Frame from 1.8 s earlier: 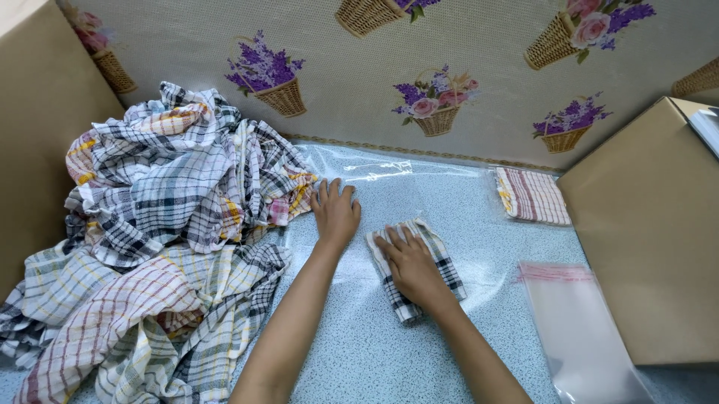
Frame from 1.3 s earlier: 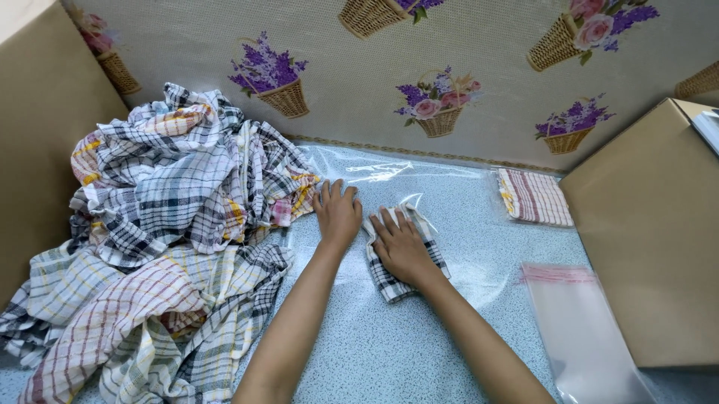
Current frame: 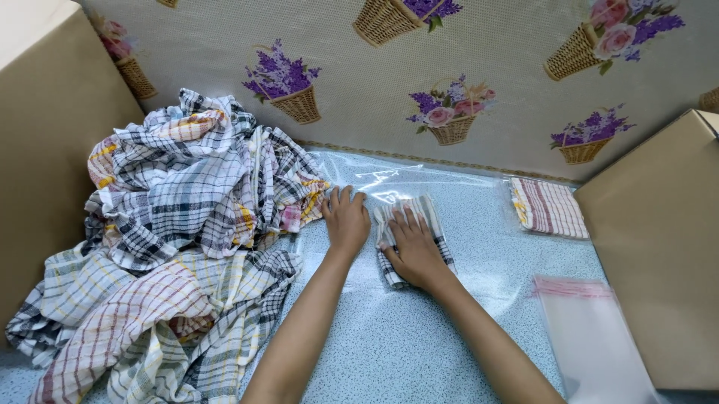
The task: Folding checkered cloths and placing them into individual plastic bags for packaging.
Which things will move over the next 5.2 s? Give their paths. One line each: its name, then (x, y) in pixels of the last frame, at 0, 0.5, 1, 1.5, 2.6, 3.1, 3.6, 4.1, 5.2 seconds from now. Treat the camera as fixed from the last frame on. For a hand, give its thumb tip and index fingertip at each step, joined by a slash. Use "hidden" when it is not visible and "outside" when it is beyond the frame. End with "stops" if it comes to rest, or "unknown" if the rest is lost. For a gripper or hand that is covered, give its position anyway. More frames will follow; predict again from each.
folded black-and-white checkered cloth in clear plastic bag: (413, 241) (416, 245) (407, 233) (399, 222) (411, 239) (411, 239) (409, 236) stops
left hand: (359, 208)/(364, 199) (360, 208)/(364, 199) (357, 208)/(360, 194) (348, 204)/(353, 185) (360, 210)/(369, 212) (365, 210)/(370, 212) (364, 210)/(370, 213) (365, 210)/(370, 212) (366, 208)/(379, 198)
right hand: (379, 244)/(387, 225) (385, 231)/(392, 219) (369, 224)/(368, 207) (362, 215)/(362, 195) (374, 248)/(380, 219) (380, 229)/(410, 209) (379, 225)/(406, 213) (384, 244)/(401, 223) (381, 257)/(385, 226)

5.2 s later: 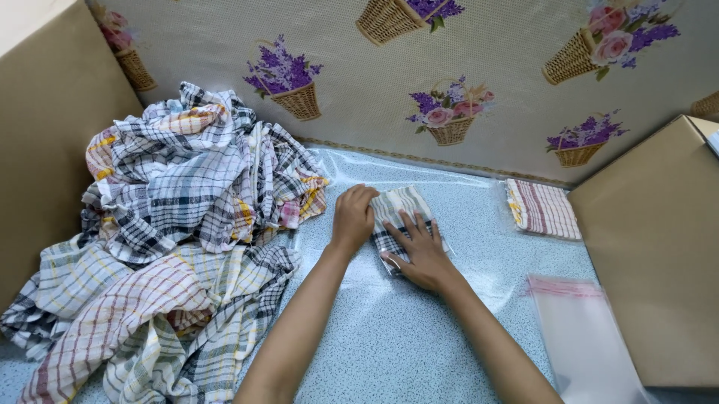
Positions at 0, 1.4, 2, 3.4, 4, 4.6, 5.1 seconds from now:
folded black-and-white checkered cloth in clear plastic bag: (408, 229) (394, 248) (395, 243) (410, 228) (411, 230) (411, 237) (401, 228)
left hand: (366, 205)/(378, 196) (422, 244)/(421, 221) (427, 244)/(426, 218) (362, 205)/(375, 188) (368, 205)/(378, 193) (408, 236)/(403, 213) (399, 229)/(389, 207)
right hand: (380, 254)/(384, 223) (431, 261)/(432, 244) (427, 256)/(428, 233) (429, 250)/(434, 230) (431, 248)/(434, 229) (431, 254)/(434, 229) (420, 265)/(420, 240)

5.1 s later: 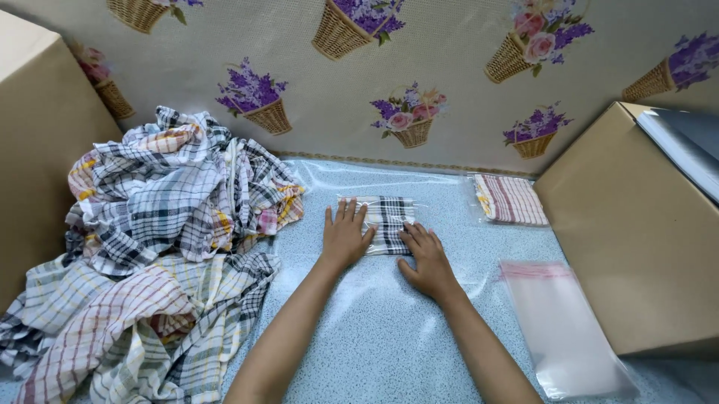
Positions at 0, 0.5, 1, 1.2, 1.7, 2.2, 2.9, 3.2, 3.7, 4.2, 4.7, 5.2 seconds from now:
folded black-and-white checkered cloth in clear plastic bag: (377, 226) (380, 225) (381, 225) (380, 225) (381, 223) (378, 223) (384, 223) (385, 223) (398, 221) (409, 206) (402, 223) (398, 228)
left hand: (375, 226)/(366, 208) (367, 216)/(359, 210) (364, 218)/(359, 209) (364, 218)/(359, 209) (364, 217)/(359, 207) (367, 218)/(361, 202) (371, 218)/(366, 206) (370, 215)/(366, 205) (371, 215)/(369, 203) (324, 191)/(326, 183) (386, 219)/(383, 199) (392, 234)/(384, 209)
right hand: (398, 259)/(397, 236) (412, 245)/(422, 224) (412, 245)/(423, 225) (412, 246)/(421, 226) (411, 248)/(420, 227) (412, 249)/(417, 227) (423, 240)/(440, 216) (428, 238)/(427, 228) (431, 219)/(438, 214) (385, 233)/(386, 207) (395, 231)/(410, 211) (395, 226)/(399, 204)

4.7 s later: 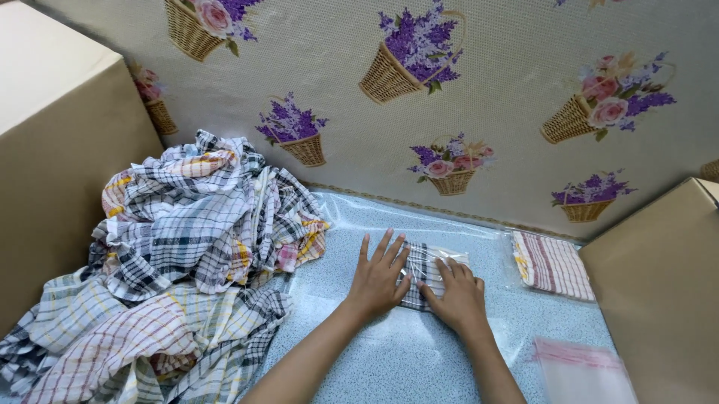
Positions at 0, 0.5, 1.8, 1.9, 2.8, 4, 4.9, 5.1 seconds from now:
folded black-and-white checkered cloth in clear plastic bag: (427, 278) (422, 282) (412, 291) (412, 292) (390, 264) (527, 254) (553, 262) (554, 264)
left hand: (410, 274)/(409, 250) (415, 289)/(409, 258) (411, 280)/(402, 251) (412, 281)/(403, 251) (386, 256)/(369, 233) (382, 251)/(375, 242) (380, 257)/(374, 243) (380, 257)/(374, 243)
right hand: (419, 284)/(436, 262) (419, 279)/(426, 253) (411, 282)/(416, 256) (411, 283)/(416, 256) (409, 294)/(411, 257) (532, 294)/(538, 262) (524, 278)/(532, 268) (528, 281)/(532, 268)

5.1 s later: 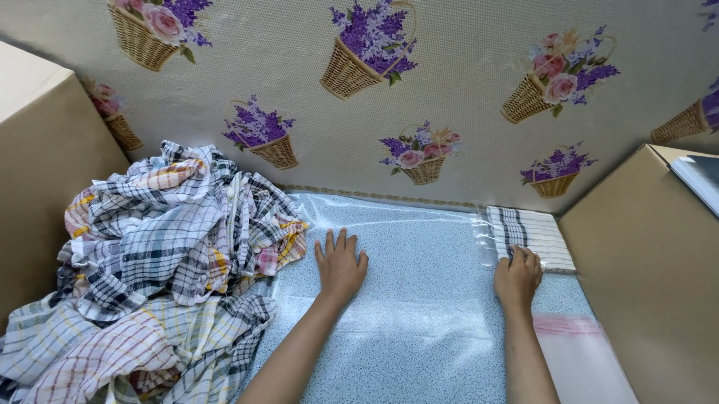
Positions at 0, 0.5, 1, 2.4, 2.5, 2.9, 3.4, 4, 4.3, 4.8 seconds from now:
folded black-and-white checkered cloth in clear plastic bag: (530, 240) (530, 241) (530, 239) (530, 241) (531, 242) (532, 241) (483, 250) (463, 261) (451, 251) (453, 253)
left hand: (362, 252)/(355, 239) (362, 252)/(355, 238) (362, 252)/(355, 238) (361, 252)/(355, 239) (361, 252)/(355, 239) (383, 268)/(384, 252) (408, 239)/(409, 223) (429, 234)/(432, 235) (404, 227)/(412, 233) (391, 227)/(385, 220)
right hand: (507, 259)/(511, 247) (497, 249)/(514, 244) (493, 254)/(496, 243) (483, 212)/(490, 214) (485, 212)/(490, 214) (488, 212)/(489, 213) (462, 230)/(460, 226) (437, 241)/(434, 239) (439, 256)/(433, 254) (418, 297)/(403, 273)

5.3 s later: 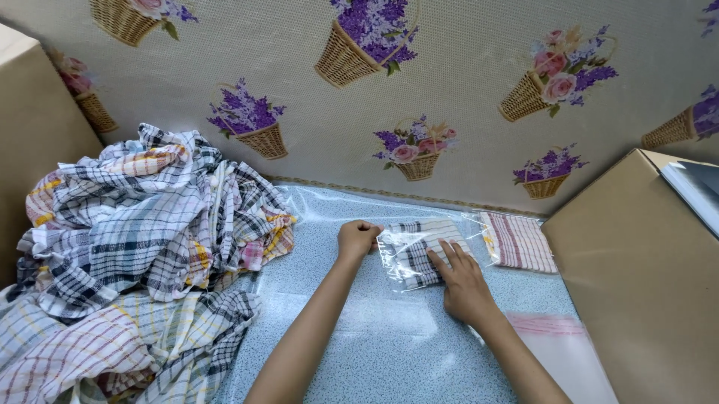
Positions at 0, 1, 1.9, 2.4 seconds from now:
folded black-and-white checkered cloth in clear plastic bag: (433, 254) (427, 242) (483, 226) (514, 241)
left hand: (379, 230)/(377, 232) (380, 226)/(377, 218) (375, 223)/(372, 207) (385, 234)/(387, 232)
right hand: (458, 285)/(427, 252) (443, 261)/(424, 240) (503, 244)/(486, 220) (503, 236)/(512, 227)

